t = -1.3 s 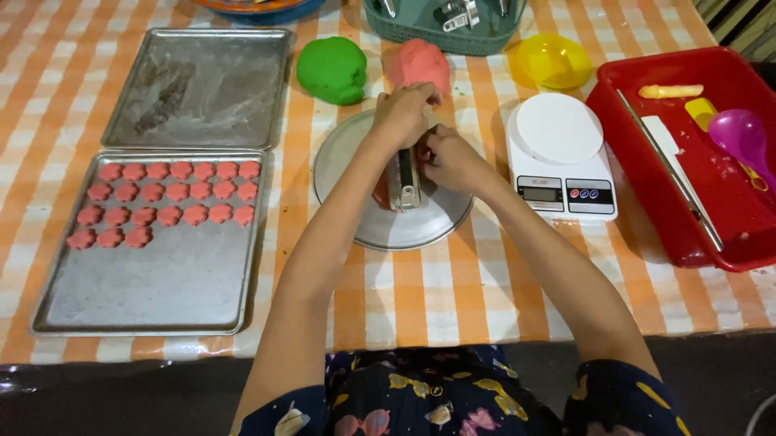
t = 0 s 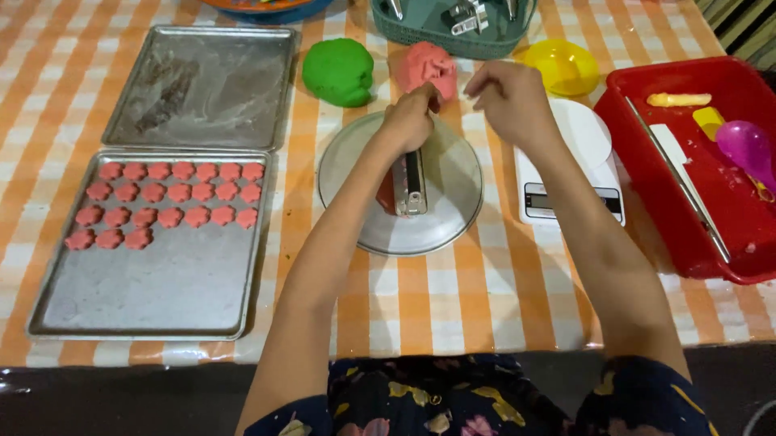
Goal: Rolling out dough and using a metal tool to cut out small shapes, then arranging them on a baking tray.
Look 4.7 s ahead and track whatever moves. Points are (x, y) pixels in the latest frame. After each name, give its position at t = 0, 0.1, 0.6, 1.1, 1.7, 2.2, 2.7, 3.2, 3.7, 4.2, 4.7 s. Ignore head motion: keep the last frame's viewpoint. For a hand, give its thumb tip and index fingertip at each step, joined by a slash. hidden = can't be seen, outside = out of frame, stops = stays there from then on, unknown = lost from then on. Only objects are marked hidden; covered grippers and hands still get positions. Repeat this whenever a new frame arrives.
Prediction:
pink dough scrap: (386, 194) (386, 194) (386, 194) (381, 186) (384, 184) (377, 194) (450, 276) hidden hidden hidden hidden
left hand: (420, 116)/(439, 108) (426, 118)/(438, 111) (415, 89)/(415, 90) (377, 158)/(387, 132) (378, 153)/(379, 149) (366, 167)/(377, 173) (436, 276)/(450, 273) outside/(433, 33) (463, 58)/(466, 26) (425, 110)/(421, 126) (390, 108)/(398, 92)
right hand: (488, 92)/(467, 95) (472, 141)/(435, 139) (439, 184)/(399, 160) (434, 183)/(399, 160) (435, 182)/(401, 159) (433, 180)/(402, 159) (418, 205)/(405, 159) (433, 184)/(406, 162) (437, 184)/(405, 161) (452, 184)/(406, 162) (440, 145)/(421, 120)

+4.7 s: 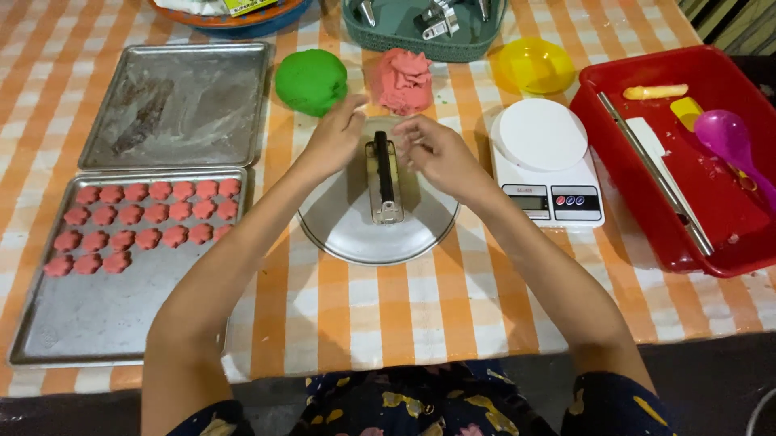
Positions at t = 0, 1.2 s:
metal cookie cutter with black handle: (384, 178) (472, 98)
left hand: (362, 118)/(370, 101) (374, 261)/(349, 179)
right hand: (412, 152)/(392, 129) (487, 109)/(488, 34)

